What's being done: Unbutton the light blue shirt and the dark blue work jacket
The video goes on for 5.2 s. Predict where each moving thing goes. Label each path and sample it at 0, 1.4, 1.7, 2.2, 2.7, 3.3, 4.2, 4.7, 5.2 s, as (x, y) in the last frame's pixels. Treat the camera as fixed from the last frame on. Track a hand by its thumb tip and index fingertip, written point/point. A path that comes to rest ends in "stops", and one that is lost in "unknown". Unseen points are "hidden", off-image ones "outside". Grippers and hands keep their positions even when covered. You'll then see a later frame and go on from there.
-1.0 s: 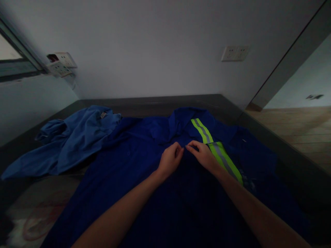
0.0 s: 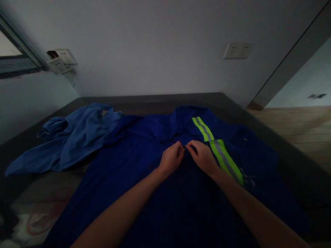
dark blue work jacket with reflective stripes: (185, 174) (183, 175) (182, 177) (182, 179) (182, 179) (182, 180) (181, 180) stops
left hand: (183, 149)/(182, 153) (160, 149)/(163, 144) (160, 153)/(161, 152) (168, 160)/(171, 161) (164, 161)/(169, 161) (169, 161)/(169, 162) (167, 163)/(168, 163) (169, 162)/(171, 157) (168, 161)/(168, 160)
right hand: (187, 146)/(187, 150) (188, 146)/(190, 148) (193, 147)/(196, 149) (174, 158)/(176, 158) (172, 159)/(172, 160) (171, 160)/(171, 162) (172, 159)/(171, 161) (173, 157)/(172, 159) (172, 158)/(171, 163)

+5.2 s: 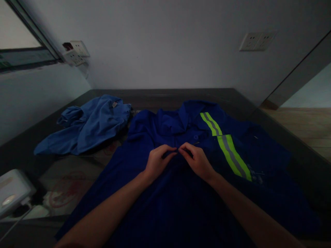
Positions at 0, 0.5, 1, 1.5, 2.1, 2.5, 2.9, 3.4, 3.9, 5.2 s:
left hand: (176, 153)/(176, 151) (175, 156)/(178, 153) (154, 144)/(156, 144) (161, 145)/(158, 143) (175, 151)/(176, 152) (172, 152)/(172, 152) (169, 152)/(172, 149) (173, 153)/(173, 157) (172, 153)/(170, 157) (172, 152)/(174, 148)
right hand: (180, 150)/(178, 154) (178, 152)/(179, 153) (182, 149)/(181, 150) (196, 140)/(195, 141) (177, 152)/(179, 153) (175, 155)/(176, 157) (176, 154)/(175, 156) (176, 155)/(176, 157) (176, 153)/(176, 157) (178, 151)/(177, 155)

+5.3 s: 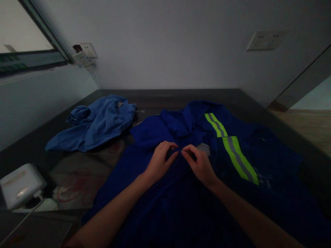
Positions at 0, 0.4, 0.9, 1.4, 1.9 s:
left hand: (176, 153)/(178, 149) (176, 154)/(176, 151) (164, 141)/(163, 149) (158, 146)/(156, 151) (173, 151)/(168, 147)
right hand: (182, 151)/(181, 155) (181, 152)/(180, 155) (182, 151)/(182, 155) (184, 152)/(186, 156) (195, 145)/(195, 149)

